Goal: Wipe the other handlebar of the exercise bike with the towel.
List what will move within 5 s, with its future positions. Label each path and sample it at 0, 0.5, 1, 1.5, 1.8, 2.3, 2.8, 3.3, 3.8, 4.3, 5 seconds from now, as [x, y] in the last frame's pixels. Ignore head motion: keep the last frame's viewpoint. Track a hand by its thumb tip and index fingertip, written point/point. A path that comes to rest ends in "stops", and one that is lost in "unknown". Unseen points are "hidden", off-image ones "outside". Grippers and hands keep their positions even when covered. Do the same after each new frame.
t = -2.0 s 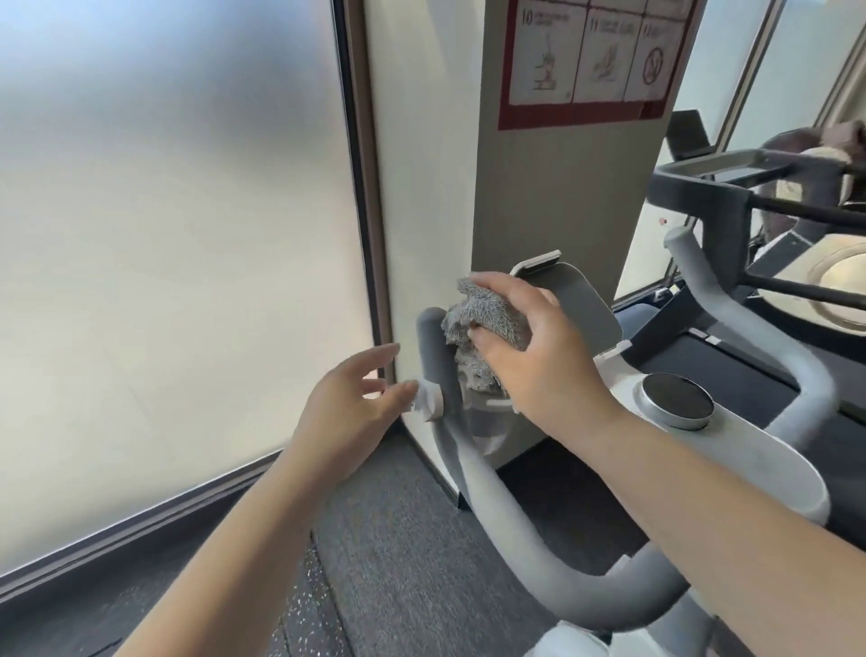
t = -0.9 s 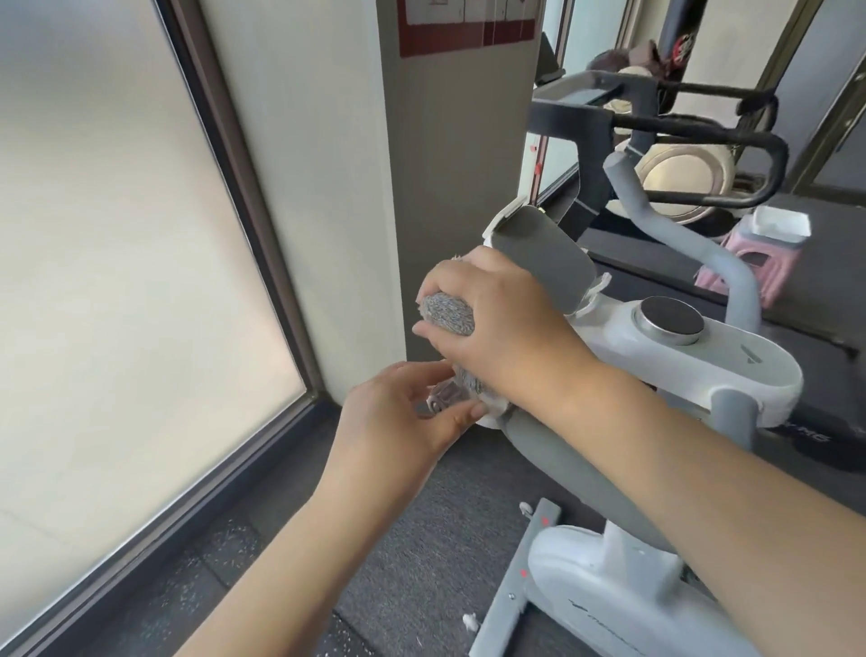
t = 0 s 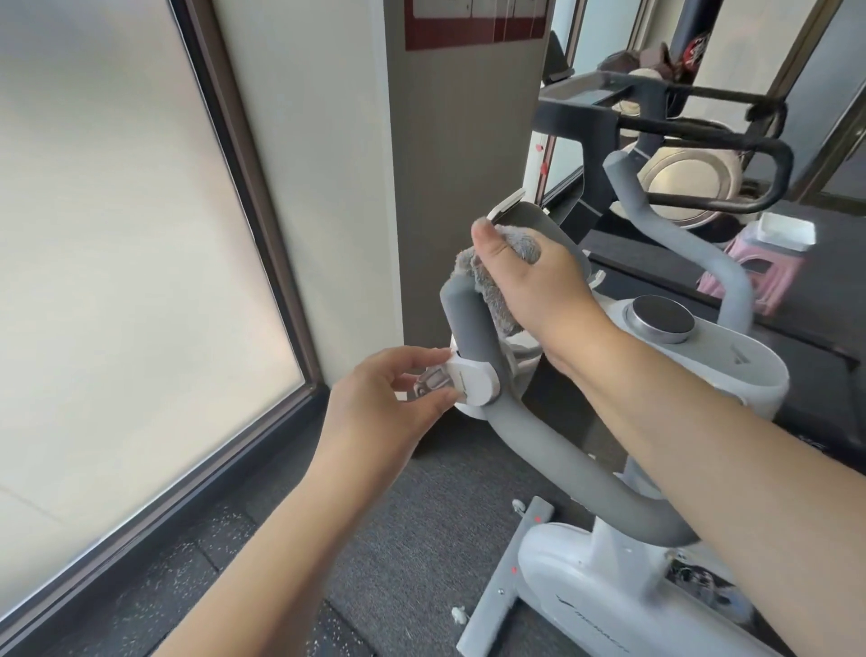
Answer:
gray towel: [498, 275] [512, 386] [552, 435] [525, 429] [565, 462] [627, 491] [682, 532] [619, 517] [686, 525] [719, 449] [736, 468]
left hand: [457, 389]/[457, 353] [461, 392]/[453, 346] [504, 389]/[462, 275] [504, 394]/[467, 278] [501, 390]/[461, 280] [502, 410]/[461, 322] [568, 480]/[569, 420] [590, 492]/[595, 442] [601, 480]/[595, 450] [589, 468]/[597, 454] [595, 472]/[600, 459]
right hand: [472, 216]/[474, 245] [465, 379]/[494, 323] [509, 455]/[536, 401] [489, 434]/[522, 381] [530, 483]/[562, 421] [589, 512]/[597, 442] [653, 541]/[657, 501] [585, 545]/[635, 493] [670, 563]/[676, 497] [717, 488]/[712, 424] [722, 509]/[711, 456]

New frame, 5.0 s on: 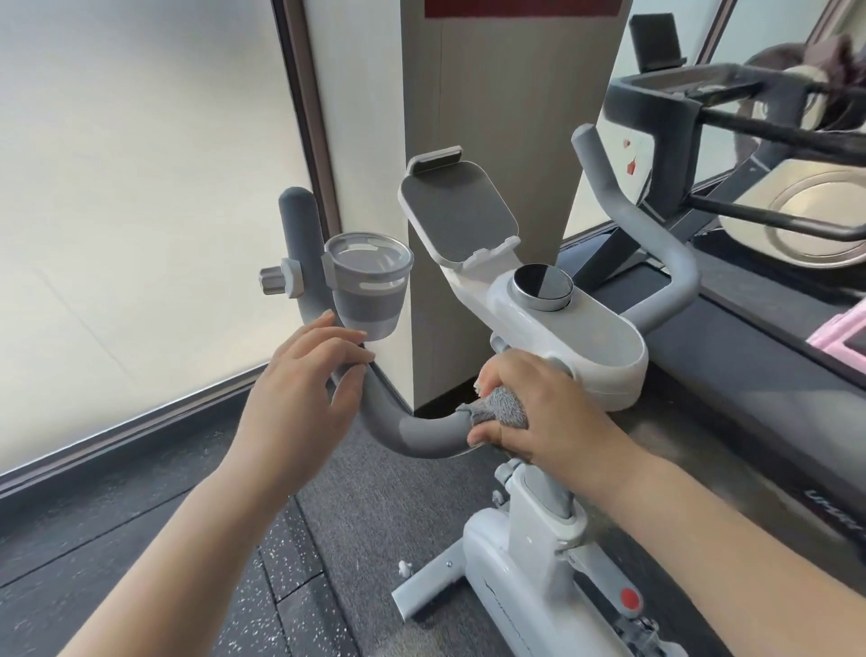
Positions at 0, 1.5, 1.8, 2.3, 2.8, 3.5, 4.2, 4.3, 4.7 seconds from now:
gray towel: [498, 409] [452, 427] [531, 458] [518, 431] [553, 461] [454, 432] [370, 404] [357, 383] [320, 258]
left hand: [359, 370]/[371, 362] [357, 373]/[371, 359] [370, 378]/[380, 354] [389, 399]/[397, 376] [390, 398]/[398, 380] [384, 394]/[396, 371] [284, 337]/[302, 307] [265, 297]/[280, 256] [284, 265]/[294, 189]
right hand: [461, 436]/[484, 395] [414, 425]/[428, 410] [558, 410]/[536, 405] [532, 378]/[511, 379] [540, 410]/[566, 413] [421, 444]/[429, 395] [336, 392]/[368, 368] [323, 373]/[356, 340] [289, 243]/[319, 221]

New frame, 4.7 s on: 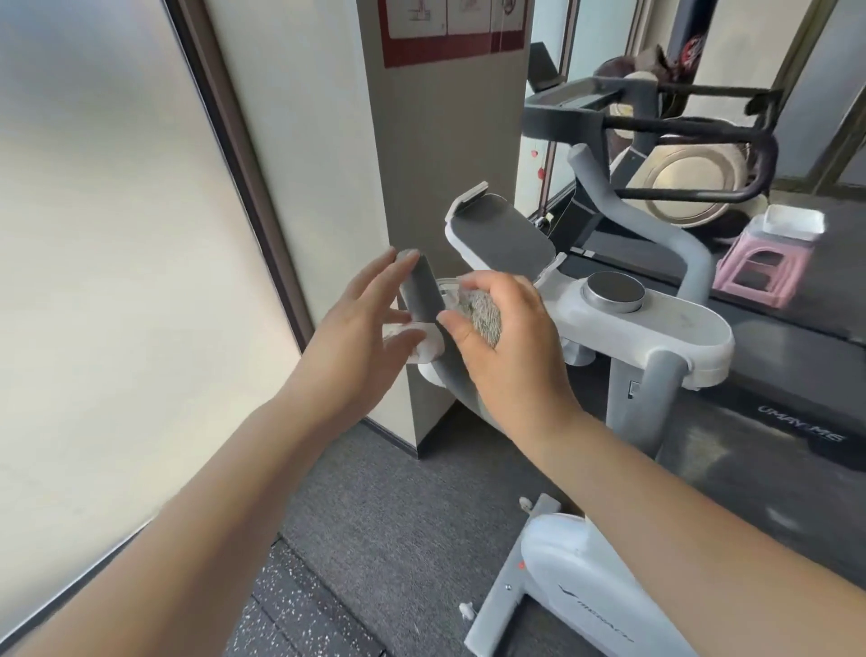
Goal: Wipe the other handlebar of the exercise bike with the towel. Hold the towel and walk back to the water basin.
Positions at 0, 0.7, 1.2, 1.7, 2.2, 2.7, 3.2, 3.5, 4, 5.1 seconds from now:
gray towel: [476, 316] [471, 396] [538, 487] outside outside outside hidden hidden hidden outside
left hand: [422, 333]/[423, 254] [394, 327]/[407, 252] [405, 442]/[407, 393] outside/[505, 591] outside outside unknown
right hand: [443, 309]/[460, 280] [457, 403]/[457, 343] [519, 494]/[515, 431] outside/[647, 623] outside outside unknown

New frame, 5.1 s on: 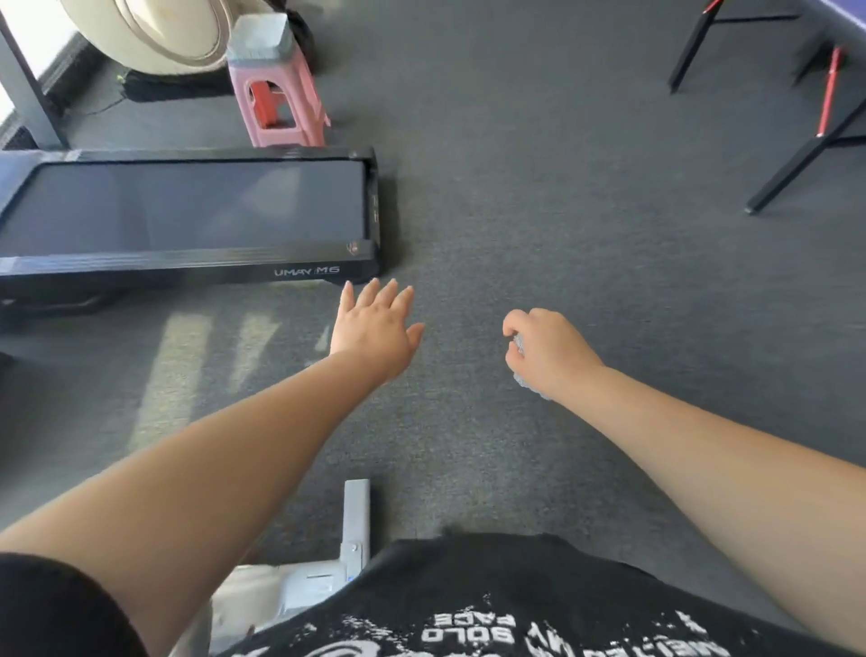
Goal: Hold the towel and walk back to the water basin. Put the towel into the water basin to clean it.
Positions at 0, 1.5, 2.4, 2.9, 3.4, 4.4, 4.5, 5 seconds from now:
gray towel: [525, 363] [467, 68] outside outside outside outside outside outside
left hand: [422, 320]/[407, 280] [404, 61]/[393, 51] outside outside outside outside outside outside
right hand: [518, 341]/[512, 336] [451, 48]/[463, 58] outside outside outside outside outside outside

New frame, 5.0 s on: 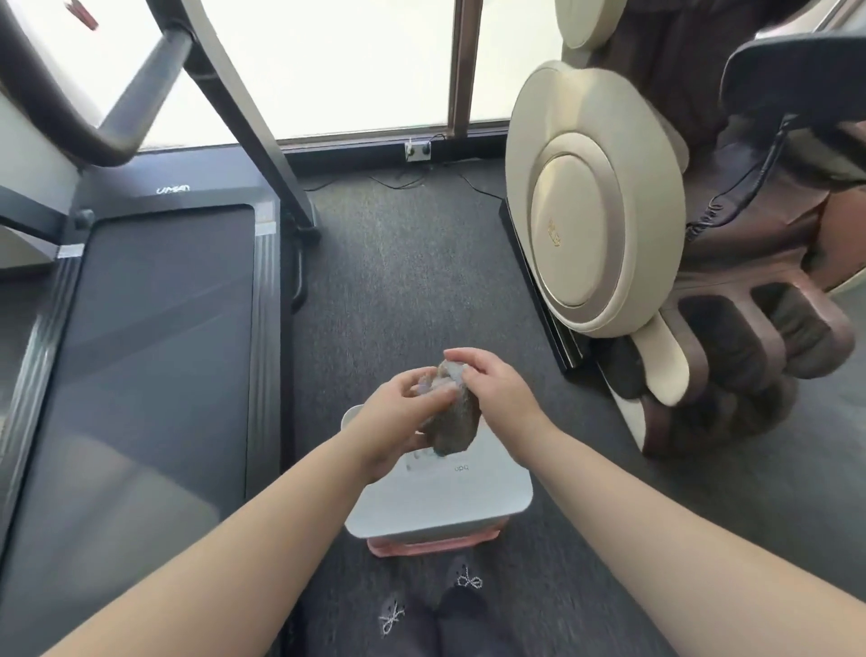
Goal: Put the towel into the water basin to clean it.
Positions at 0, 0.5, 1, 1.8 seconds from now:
gray towel: [451, 408] [415, 413] [430, 451] [445, 453]
left hand: [454, 386]/[448, 374] [415, 424]/[406, 377] [426, 462]/[430, 414] [416, 462]/[411, 430]
right hand: [465, 367]/[445, 355] [425, 412]/[432, 390] [440, 449]/[426, 445] [471, 456]/[473, 424]

